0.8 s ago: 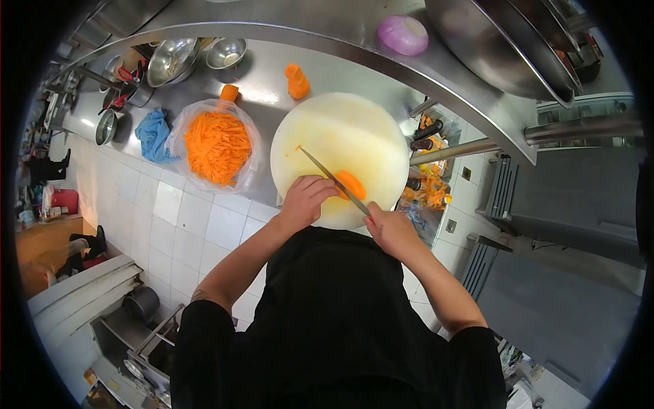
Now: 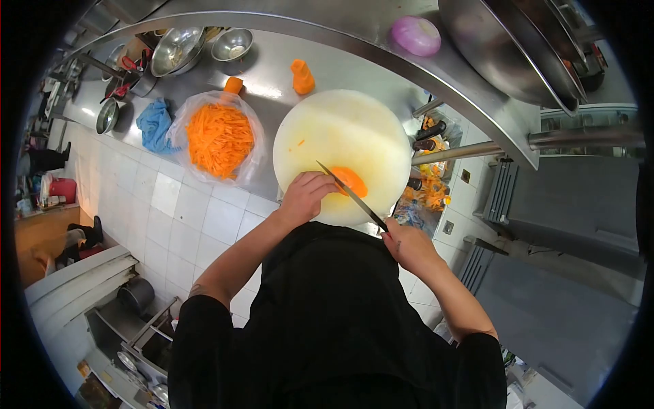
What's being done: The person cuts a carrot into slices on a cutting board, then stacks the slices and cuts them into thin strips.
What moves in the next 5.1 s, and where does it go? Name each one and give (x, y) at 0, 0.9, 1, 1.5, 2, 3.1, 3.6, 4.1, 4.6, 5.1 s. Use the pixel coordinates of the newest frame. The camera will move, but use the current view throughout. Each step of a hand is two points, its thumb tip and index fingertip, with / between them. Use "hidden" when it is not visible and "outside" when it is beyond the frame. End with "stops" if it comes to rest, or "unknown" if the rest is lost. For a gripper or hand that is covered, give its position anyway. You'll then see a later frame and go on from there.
chef's knife with red handle: (361, 203) (357, 202) (353, 199) (336, 186) (343, 194) (331, 188) (374, 180) (384, 188) (386, 157) (382, 157)
left hand: (319, 194)/(335, 188) (315, 193)/(330, 188) (315, 193)/(330, 188) (313, 193)/(328, 188) (314, 191)/(326, 188) (310, 189)/(321, 188) (313, 185)/(314, 173) (384, 164)/(380, 148) (327, 204)/(326, 195) (316, 178)/(325, 169)
right hand: (384, 235)/(389, 227) (380, 235)/(386, 226) (372, 228)/(378, 221) (357, 214)/(363, 208) (363, 225)/(370, 217) (350, 217)/(357, 210) (381, 218)/(391, 217) (393, 225)/(401, 216) (378, 194)/(384, 184) (341, 207)/(343, 202)

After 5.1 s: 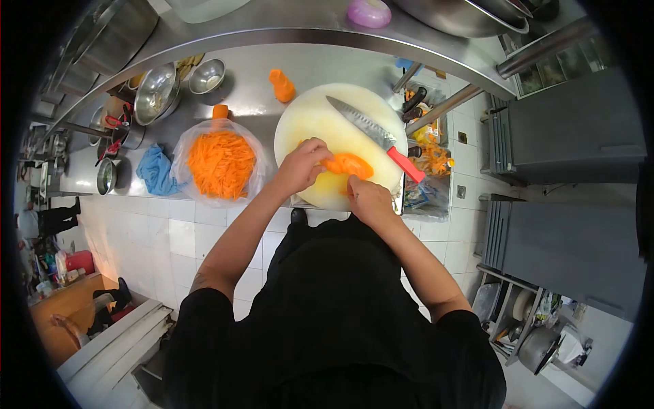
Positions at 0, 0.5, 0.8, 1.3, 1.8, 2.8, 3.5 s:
sliced carrot piece: (347, 166) (336, 164) (331, 166) (346, 168) (353, 169) stops
left hand: (322, 170)/(328, 159) (321, 177)/(322, 168) (323, 176)/(322, 166) (326, 170)/(333, 154) (349, 184)/(347, 151) (363, 181)/(362, 155) (354, 170)/(357, 141)
right hand: (353, 191)/(354, 186) (349, 168)/(349, 161) (342, 165)/(343, 161) (372, 165)/(372, 161) (358, 187)/(367, 175) (371, 175)/(369, 164) (397, 168)/(396, 151)

